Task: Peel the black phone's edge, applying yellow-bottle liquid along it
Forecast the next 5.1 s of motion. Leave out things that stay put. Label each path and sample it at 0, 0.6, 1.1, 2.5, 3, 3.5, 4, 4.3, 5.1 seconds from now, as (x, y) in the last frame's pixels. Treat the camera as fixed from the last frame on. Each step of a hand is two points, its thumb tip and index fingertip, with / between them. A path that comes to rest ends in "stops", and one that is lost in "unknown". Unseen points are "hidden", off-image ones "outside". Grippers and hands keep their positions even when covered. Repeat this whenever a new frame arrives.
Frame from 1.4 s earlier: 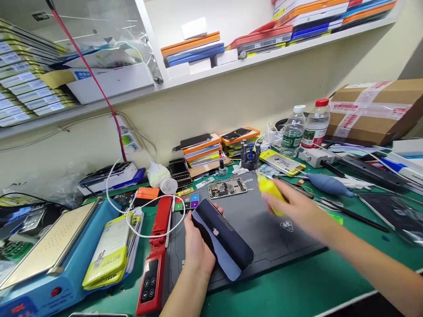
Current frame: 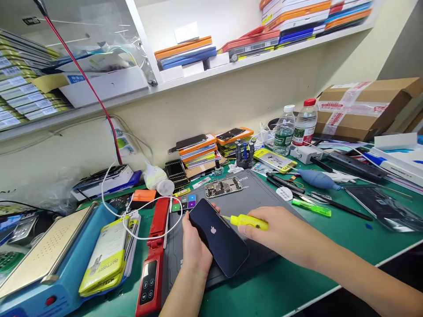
yellow squeeze bottle: (251, 224) (261, 229) (264, 155) (255, 161) stops
small metal pry blade: hidden hidden hidden (220, 212) (226, 218) (228, 219) (226, 215) (226, 216) (226, 220)
left hand: (193, 209)/(210, 204) (194, 210)/(208, 203) (194, 212)/(209, 204) (190, 208)/(210, 203) (186, 210)/(209, 205) (185, 210)/(209, 205) (183, 207)/(203, 199) (181, 207)/(198, 197) (181, 211)/(194, 199)
right hand: (241, 225)/(258, 237) (251, 235)/(268, 244) (260, 160)/(264, 157) (221, 213)/(225, 220) (229, 219)/(236, 227) (222, 221)/(230, 226) (227, 217)/(227, 222) (227, 219)/(230, 224) (224, 220)/(227, 225)

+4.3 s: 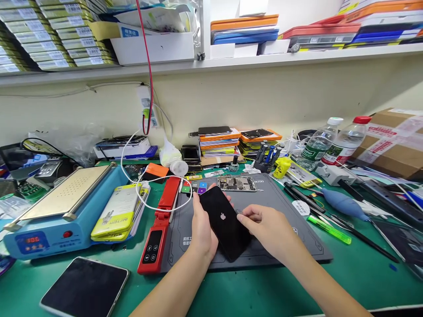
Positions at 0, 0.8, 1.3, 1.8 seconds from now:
black phone with Apple logo: (225, 223) (220, 223) (218, 222) (216, 219)
right hand: (240, 215)/(241, 221) (235, 215)/(237, 221) (236, 217)/(236, 222) (233, 209)/(231, 213)

